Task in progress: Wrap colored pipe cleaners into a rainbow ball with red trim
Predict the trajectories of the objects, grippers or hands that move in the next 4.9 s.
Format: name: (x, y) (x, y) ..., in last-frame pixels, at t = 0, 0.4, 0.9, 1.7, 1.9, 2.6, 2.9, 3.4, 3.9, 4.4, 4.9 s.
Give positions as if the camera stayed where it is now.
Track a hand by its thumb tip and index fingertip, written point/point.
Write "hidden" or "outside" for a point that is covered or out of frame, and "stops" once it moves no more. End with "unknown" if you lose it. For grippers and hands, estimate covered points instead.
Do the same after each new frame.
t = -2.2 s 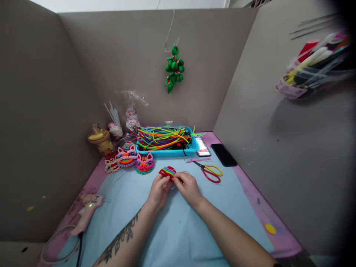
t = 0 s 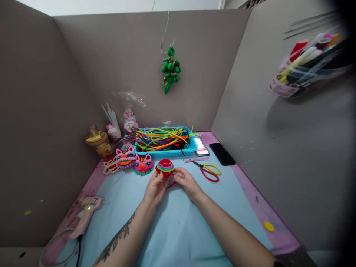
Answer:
left hand: (164, 173)/(163, 168) (172, 177)/(169, 169) (173, 177)/(168, 167) (167, 174)/(166, 170) (170, 175)/(167, 170) (168, 174)/(167, 171) (168, 174)/(167, 173) (168, 175)/(168, 174) (168, 175)/(166, 177) (170, 175)/(168, 172) (171, 175)/(170, 168)
right hand: (173, 176)/(174, 172) (175, 176)/(178, 165) (173, 177)/(178, 167) (175, 177)/(173, 176) (175, 176)/(172, 175) (176, 176)/(171, 175) (174, 177)/(168, 175) (174, 178)/(169, 177) (174, 178)/(169, 176) (172, 176)/(171, 177) (174, 177)/(173, 177)

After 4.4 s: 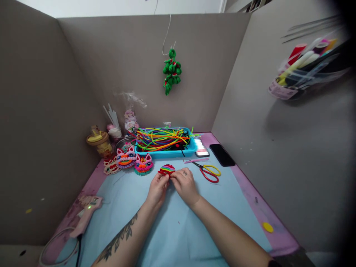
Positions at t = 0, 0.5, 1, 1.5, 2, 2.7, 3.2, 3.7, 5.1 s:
rainbow pipe cleaner ball with red trim: (167, 171) (169, 169) (167, 169) (168, 168) (167, 168) (170, 178) (170, 178) (171, 174) (164, 169)
left hand: (169, 175)/(168, 172) (171, 176)/(170, 169) (166, 174)/(166, 168) (168, 175)/(163, 166) (167, 175)/(164, 167) (166, 173)/(168, 172) (168, 173)/(162, 168) (173, 178)/(160, 164) (164, 172)/(156, 167)
right hand: (172, 177)/(171, 177) (174, 177)/(173, 178) (176, 176)/(174, 177) (177, 177)/(175, 176) (174, 175)/(177, 170) (172, 180)/(171, 167) (172, 178)/(172, 168) (174, 174)/(175, 165) (173, 180)/(171, 182)

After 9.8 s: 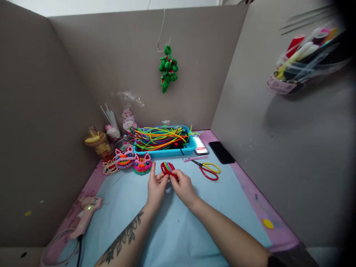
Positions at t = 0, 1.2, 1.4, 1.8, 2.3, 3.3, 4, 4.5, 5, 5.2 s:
rainbow pipe cleaner ball with red trim: (167, 168) (167, 170) (167, 171) (169, 172) (167, 171) (167, 170) (168, 169) (171, 171) (173, 175) (174, 176)
left hand: (169, 175)/(154, 163) (166, 173)/(159, 166) (166, 173)/(159, 166) (166, 173)/(164, 169) (167, 175)/(160, 168) (168, 176)/(161, 167) (168, 175)/(158, 166) (171, 177)/(163, 167) (174, 182)/(170, 170) (175, 183)/(172, 172)

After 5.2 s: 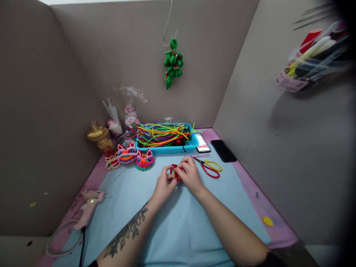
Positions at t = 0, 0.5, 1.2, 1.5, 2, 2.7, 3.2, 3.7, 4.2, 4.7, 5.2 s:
rainbow pipe cleaner ball with red trim: (176, 172) (178, 174) (180, 175) (180, 175) (171, 164) (172, 166) (170, 165) (173, 168) (174, 169) (173, 169) (168, 164)
left hand: (177, 179)/(174, 168) (178, 180)/(176, 170) (177, 181)/(176, 177) (178, 183)/(176, 178) (170, 171)/(162, 165) (172, 172)/(171, 172) (172, 173)/(170, 172) (175, 173)/(173, 174) (174, 172)/(172, 173) (171, 170)/(169, 171) (168, 171)/(164, 168)
right hand: (177, 167)/(177, 170) (179, 164)/(179, 167) (178, 165)/(178, 169) (178, 164)/(179, 168) (177, 169)/(177, 171) (175, 172)/(173, 173) (176, 172)/(174, 173) (174, 172)/(172, 169) (179, 170)/(177, 171) (177, 179)/(171, 179) (185, 166)/(183, 161)

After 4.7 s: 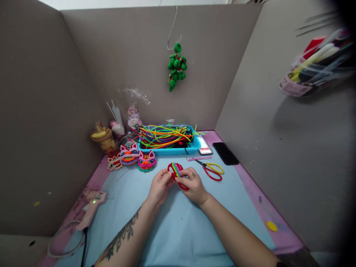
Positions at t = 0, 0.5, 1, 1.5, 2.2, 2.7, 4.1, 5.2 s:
rainbow pipe cleaner ball with red trim: (176, 171) (171, 166) (181, 171) (177, 170) (181, 183) (179, 188) (172, 171) (170, 168)
left hand: (173, 172)/(171, 172) (171, 173)/(166, 170) (177, 178)/(173, 169) (176, 176)/(172, 172) (171, 177)/(176, 177) (175, 179)/(173, 184) (174, 173)/(173, 172) (169, 169)/(165, 169)
right hand: (180, 181)/(174, 181) (188, 168)/(185, 163) (188, 171)/(183, 161) (187, 166)/(184, 161) (185, 173)/(185, 177) (181, 177)/(185, 182) (180, 174)/(177, 177) (177, 176)/(177, 178)

